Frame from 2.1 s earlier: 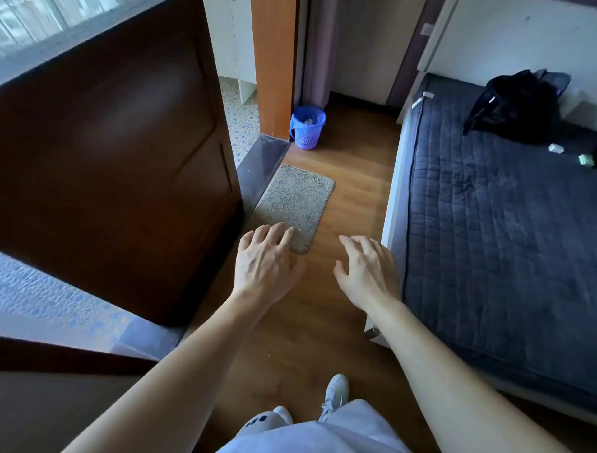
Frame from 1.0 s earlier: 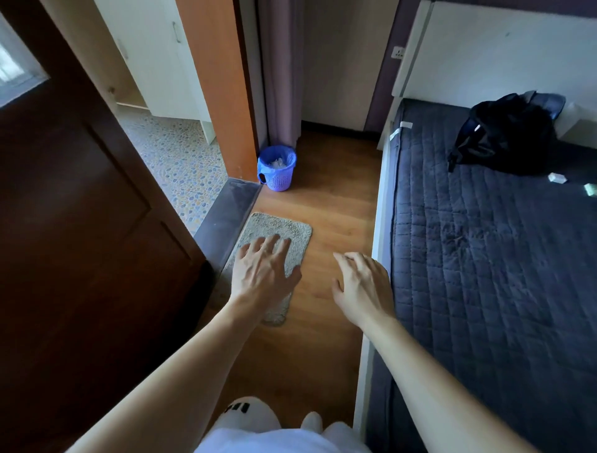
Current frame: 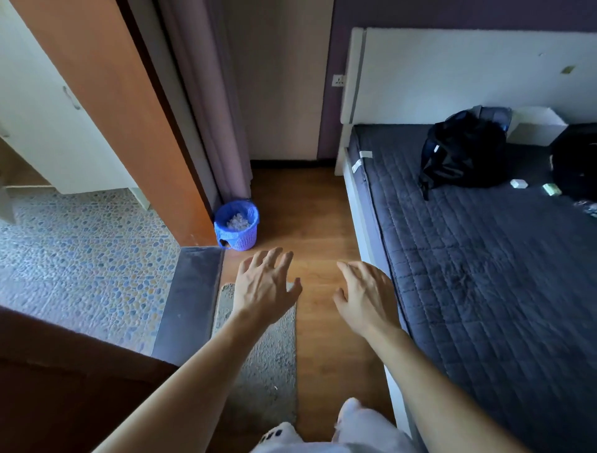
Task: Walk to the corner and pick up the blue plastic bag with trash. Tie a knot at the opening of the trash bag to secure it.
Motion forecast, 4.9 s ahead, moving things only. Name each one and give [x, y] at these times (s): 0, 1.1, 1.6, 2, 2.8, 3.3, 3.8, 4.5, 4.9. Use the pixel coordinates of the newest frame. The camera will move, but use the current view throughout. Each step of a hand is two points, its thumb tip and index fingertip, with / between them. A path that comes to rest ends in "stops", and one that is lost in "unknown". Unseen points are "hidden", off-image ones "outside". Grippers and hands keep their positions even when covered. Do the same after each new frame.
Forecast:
left hand: [297, 282]/[287, 257] [326, 145]/[315, 140] [282, 113]/[274, 111] [248, 117]/[238, 117] [230, 154]/[218, 162] [226, 205]/[219, 210] [221, 224]/[212, 230] [213, 224]/[217, 232] [214, 225]/[217, 228]
right hand: [338, 292]/[339, 269] [347, 154]/[345, 143] [309, 118]/[305, 109] [274, 114]/[267, 108] [254, 132]/[246, 130] [252, 183]/[245, 177] [246, 200]/[241, 197] [243, 197]/[247, 198] [238, 196]/[239, 198]

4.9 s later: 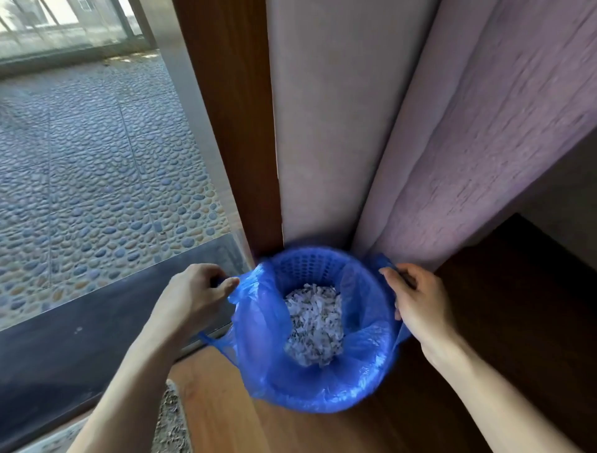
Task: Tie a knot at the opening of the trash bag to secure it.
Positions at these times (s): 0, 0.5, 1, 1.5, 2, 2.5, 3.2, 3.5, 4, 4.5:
blue plastic trash bag: [314, 329] [328, 317] [334, 329] [335, 333] [294, 344] [324, 323] [325, 329] [324, 333] [347, 335] [333, 335]
left hand: [233, 278]/[226, 295] [273, 254]/[269, 269] [277, 275]/[280, 286] [287, 253]/[293, 238] [305, 264]/[302, 237] [308, 275]/[305, 294] [294, 263]/[282, 272] [314, 280]/[322, 280] [312, 315]/[322, 286] [313, 299]/[310, 289]
right hand: [386, 270]/[383, 279] [381, 245]/[389, 258] [402, 257]/[391, 274] [378, 225]/[373, 236] [269, 289]/[279, 273] [315, 260]/[318, 257] [342, 281]/[338, 274] [352, 232]/[367, 259] [327, 275]/[322, 280] [351, 277]/[337, 231]

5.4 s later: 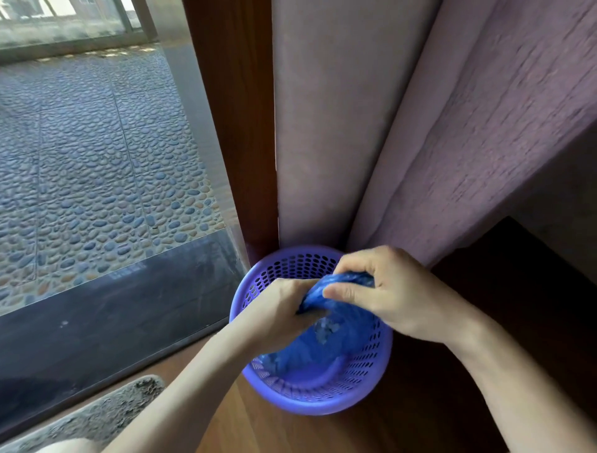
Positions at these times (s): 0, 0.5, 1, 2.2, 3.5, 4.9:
blue plastic trash bag: [322, 334] [329, 318] [320, 333] [302, 327] [299, 324] [295, 325]
left hand: [326, 309]/[321, 310] [334, 287]/[326, 242] [315, 276]/[314, 291] [318, 275]/[312, 286] [261, 245]/[251, 258] [281, 242]/[278, 263]
right hand: [321, 290]/[331, 298] [332, 250]/[328, 248] [312, 304]/[318, 285] [327, 268]/[347, 286] [378, 313]/[384, 304] [349, 252]/[342, 263]

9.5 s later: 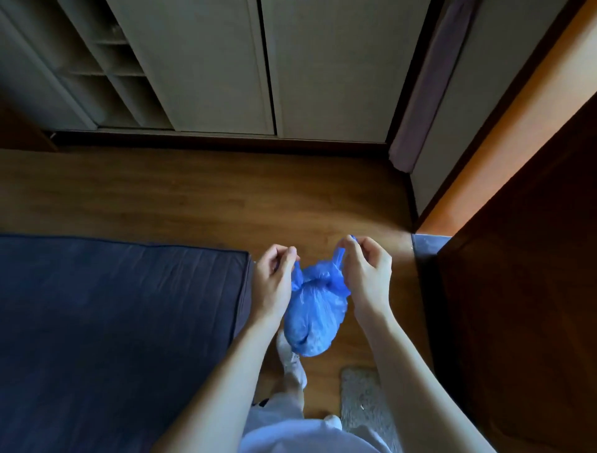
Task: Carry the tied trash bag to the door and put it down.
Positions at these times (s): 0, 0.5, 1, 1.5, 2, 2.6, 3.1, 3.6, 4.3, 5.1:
blue plastic trash bag: [315, 308] [286, 172] [270, 120] [281, 76] [228, 85] [134, 93] [88, 99] [22, 80] outside outside
left hand: [293, 250]/[296, 266] [266, 141]/[269, 157] [258, 94]/[262, 99] [250, 69]/[254, 67] [206, 77]/[210, 84] [102, 99]/[110, 99] [49, 97]/[61, 104] outside/[3, 82] outside outside
right hand: [347, 240]/[346, 259] [303, 124]/[302, 142] [291, 85]/[286, 94] [277, 46]/[277, 56] [224, 62]/[224, 68] [125, 65]/[126, 70] [65, 68]/[69, 73] [11, 65]/[17, 69] outside outside

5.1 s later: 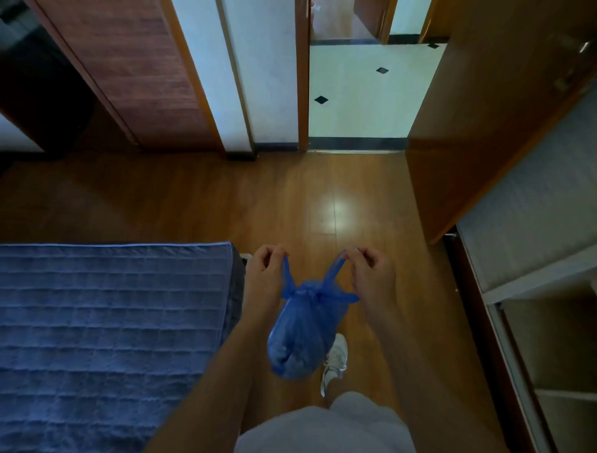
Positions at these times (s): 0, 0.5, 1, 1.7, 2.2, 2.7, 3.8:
blue plastic trash bag: [305, 327] [329, 157] [296, 144] [255, 71] [246, 51] [239, 31] [257, 95]
left hand: [281, 248]/[291, 260] [295, 146]/[306, 152] [272, 99]/[280, 105] [237, 52]/[244, 56] [227, 33]/[233, 37] [218, 25]/[222, 26] [248, 92]/[250, 92]
right hand: [349, 250]/[341, 260] [353, 137]/[351, 149] [314, 101]/[312, 111] [275, 46]/[271, 54] [258, 28]/[255, 32] [255, 13]/[250, 14] [269, 89]/[269, 92]

